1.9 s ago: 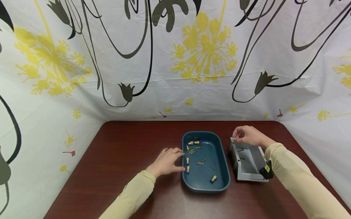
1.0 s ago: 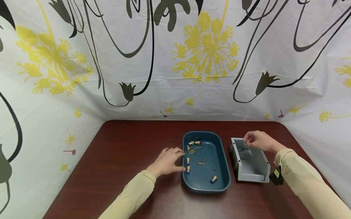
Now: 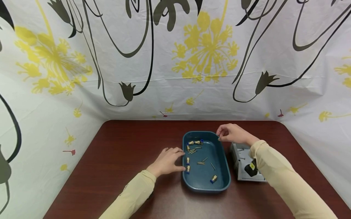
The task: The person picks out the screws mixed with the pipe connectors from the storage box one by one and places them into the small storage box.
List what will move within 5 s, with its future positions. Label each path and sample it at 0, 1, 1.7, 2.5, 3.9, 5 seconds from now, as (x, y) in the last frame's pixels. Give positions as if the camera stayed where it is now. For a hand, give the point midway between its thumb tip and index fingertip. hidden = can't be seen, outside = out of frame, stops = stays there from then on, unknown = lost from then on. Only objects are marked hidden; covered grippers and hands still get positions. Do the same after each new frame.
small metal screw: (201, 164) (201, 164) hidden hidden (194, 153) (203, 143)
right hand: (222, 138) (201, 154) (201, 162) (200, 162) (199, 154) (207, 144)

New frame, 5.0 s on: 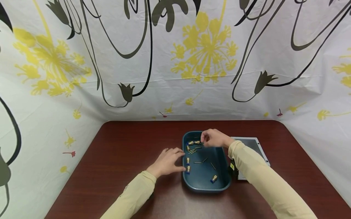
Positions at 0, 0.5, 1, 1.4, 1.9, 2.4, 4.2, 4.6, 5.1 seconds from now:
small metal screw: (202, 144) (213, 137) (224, 135) (232, 136) (240, 138) hidden hidden hidden hidden
right hand: (207, 144) (217, 138) (228, 136) (237, 136) (245, 139) (247, 141) (222, 139) (211, 141) (199, 149)

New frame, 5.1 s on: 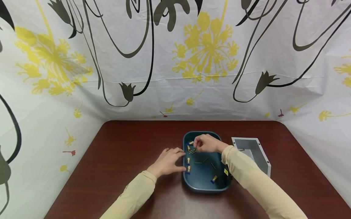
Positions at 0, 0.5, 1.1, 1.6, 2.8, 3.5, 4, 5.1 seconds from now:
small metal screw: (199, 163) (199, 163) (199, 163) hidden hidden (194, 155) (199, 151) (214, 145)
right hand: (200, 149) (197, 155) (198, 160) (197, 162) (198, 159) (199, 154) (202, 152) (218, 145)

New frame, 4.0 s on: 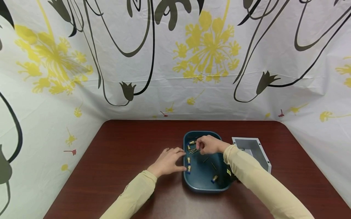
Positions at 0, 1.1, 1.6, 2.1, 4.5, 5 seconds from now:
small metal screw: (199, 151) (215, 145) (225, 143) (235, 142) hidden hidden
right hand: (203, 152) (219, 145) (228, 143) (238, 142) (230, 142) (208, 144)

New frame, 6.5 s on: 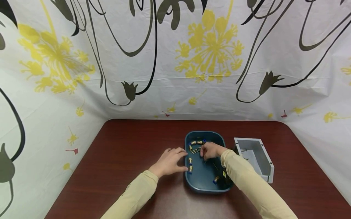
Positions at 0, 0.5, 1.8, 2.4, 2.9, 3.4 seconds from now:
small metal screw: (207, 161) hidden hidden (202, 152) (204, 150) (210, 147)
right hand: (207, 158) (208, 159) (206, 157) (207, 153) (209, 151) (214, 148)

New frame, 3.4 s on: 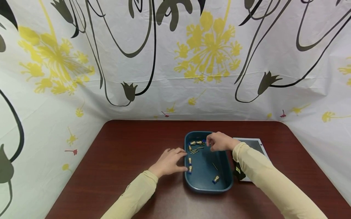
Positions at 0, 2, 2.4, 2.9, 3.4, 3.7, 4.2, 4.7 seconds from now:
small metal screw: (209, 147) (241, 144) (243, 145) hidden hidden hidden hidden hidden
right hand: (213, 148) (245, 144) (248, 146) (250, 148) (247, 145) (235, 142) (215, 145) (212, 153)

